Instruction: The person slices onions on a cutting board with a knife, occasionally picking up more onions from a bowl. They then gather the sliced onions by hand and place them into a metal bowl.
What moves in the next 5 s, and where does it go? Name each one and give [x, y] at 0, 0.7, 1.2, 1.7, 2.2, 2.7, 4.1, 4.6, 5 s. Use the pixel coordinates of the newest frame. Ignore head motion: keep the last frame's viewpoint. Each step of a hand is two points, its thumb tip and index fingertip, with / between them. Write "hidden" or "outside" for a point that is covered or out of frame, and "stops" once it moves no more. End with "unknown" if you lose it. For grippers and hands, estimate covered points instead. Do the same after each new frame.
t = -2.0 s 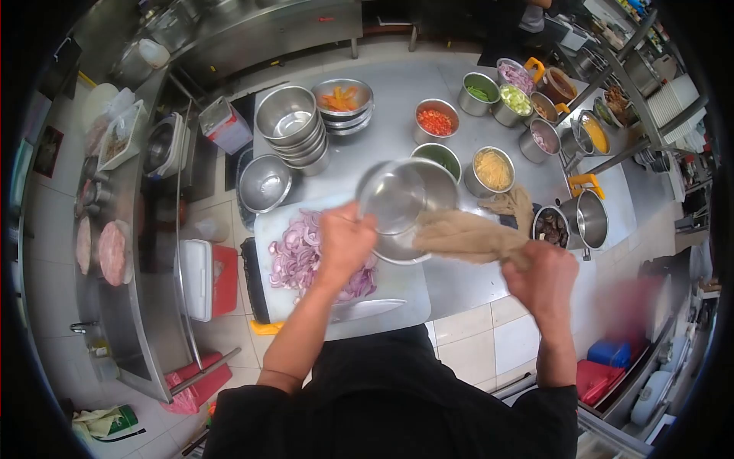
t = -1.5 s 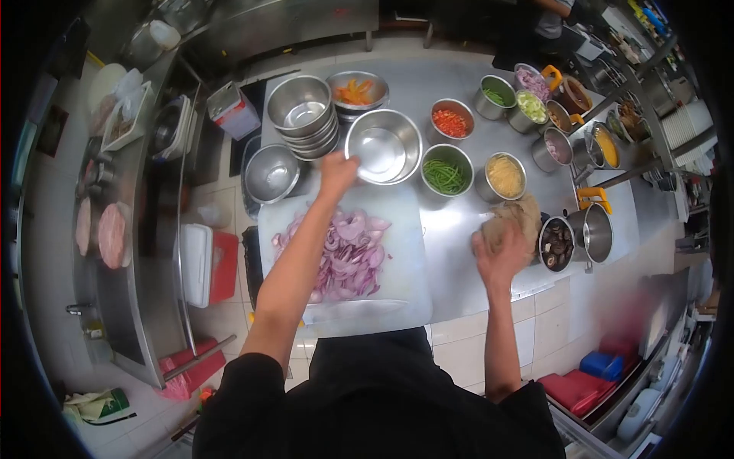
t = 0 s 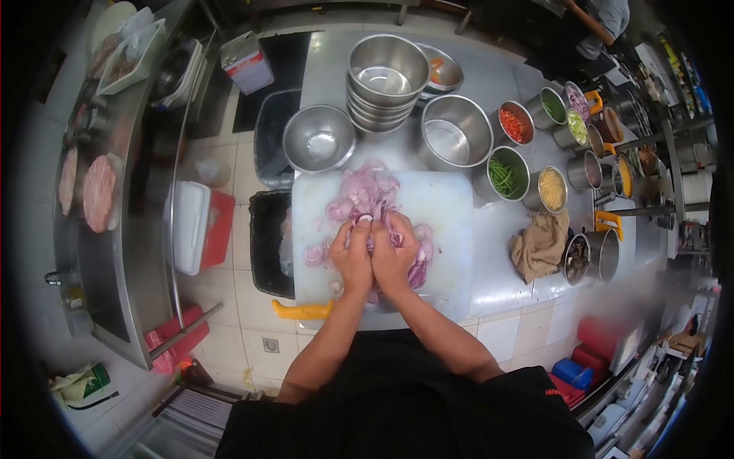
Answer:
sliced red onions: [374, 232] [475, 104] [468, 124] [452, 137] stops
handful of sliced red onions: hidden [391, 264] [391, 264] [391, 264] [391, 264] [391, 264] [391, 264] [379, 249] [381, 242]
yellow-handled knife: [344, 310] [344, 310] [344, 310] [344, 310] [344, 310] [344, 310] [347, 304] [372, 306] [372, 306]
left hand: [362, 218]/[364, 216] [465, 94]/[457, 91] [460, 102]/[456, 114] [410, 126]/[405, 134] [343, 183]/[335, 176] [371, 196]/[370, 179] [327, 317]/[324, 299] [367, 265]/[343, 235] [384, 238]/[378, 220]
right hand: [377, 221]/[378, 212] [473, 100]/[472, 98] [471, 112]/[466, 118] [477, 125]/[476, 113] [378, 157]/[370, 145] [375, 164]/[376, 163] [360, 291]/[355, 252] [401, 241]/[425, 211] [394, 237]/[390, 224]

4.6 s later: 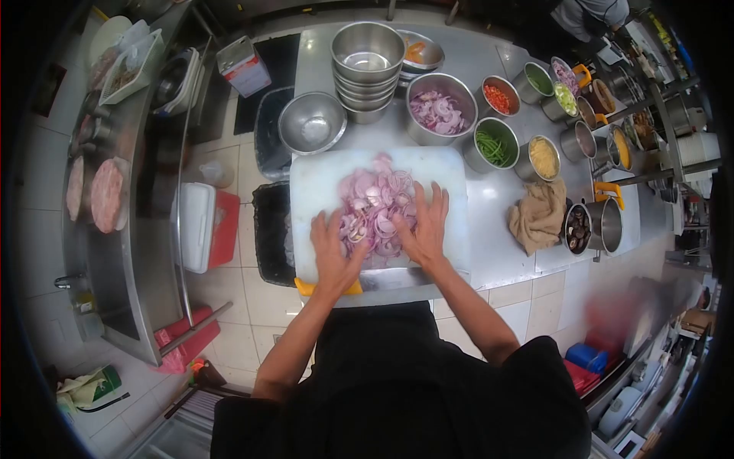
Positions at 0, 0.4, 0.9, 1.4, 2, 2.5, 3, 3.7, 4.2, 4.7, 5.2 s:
deep steel bowl: [440, 109] [440, 109] [440, 109] [440, 109] [440, 109] [440, 109] [440, 109] [300, 180] [266, 225] [279, 219] [282, 240]
handful of sliced red onions: [375, 224] [376, 216] [376, 229] [436, 141] [442, 104] [445, 106] [445, 106] [306, 178] [265, 226] [268, 220] [281, 241]
small pile of sliced red onions: hidden [377, 172] [377, 172] [377, 172] [377, 172] [377, 172] [377, 172] [377, 203] [329, 192] [344, 233] [344, 233]
left hand: [363, 238]/[339, 211] [377, 210]/[371, 193] [363, 209]/[365, 206] [433, 109]/[432, 107] [433, 60]/[431, 75] [414, 90]/[408, 90] [400, 113]/[391, 113] [261, 205]/[262, 179] [250, 241]/[252, 236] [265, 236]/[268, 232] [268, 254]/[268, 248]
right hand: [394, 211]/[415, 182] [387, 208]/[383, 197] [374, 215]/[375, 211] [450, 117]/[449, 114] [457, 84]/[442, 89] [455, 89]/[452, 88] [474, 125]/[475, 119] [363, 184]/[373, 154] [318, 192]/[325, 172] [264, 223]/[260, 217] [394, 269]/[382, 205]

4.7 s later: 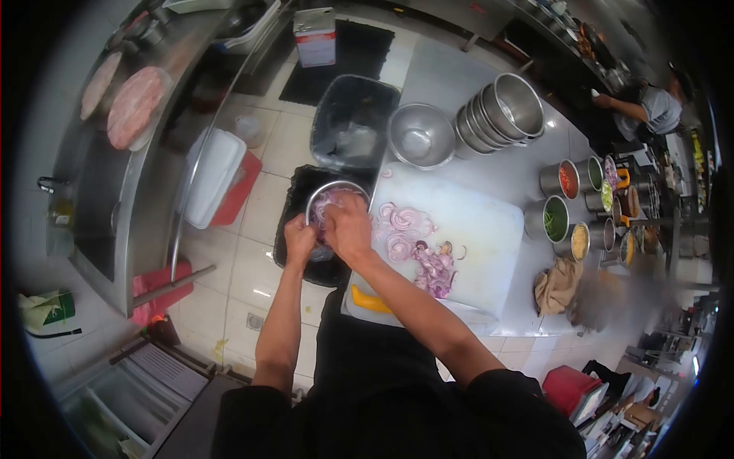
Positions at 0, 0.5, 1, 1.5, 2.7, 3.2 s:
deep steel bowl: [337, 212] [332, 235] [331, 235] [334, 234] [330, 243] [328, 242]
handful of sliced red onions: [327, 210] [332, 236] [331, 237] [335, 235] [331, 243] [329, 242]
small pile of sliced red onions: [419, 252] [419, 252] [417, 255] [389, 243] hidden hidden
left hand: [311, 223]/[316, 220] [308, 243]/[311, 237] [306, 244]/[307, 240] [310, 242]/[312, 237] [309, 254]/[311, 246] [306, 255]/[308, 246]
right hand: [331, 215]/[330, 206] [444, 300]/[455, 240] [421, 288]/[432, 232] [389, 262]/[394, 217] [446, 297]/[436, 272] [419, 290]/[415, 272]

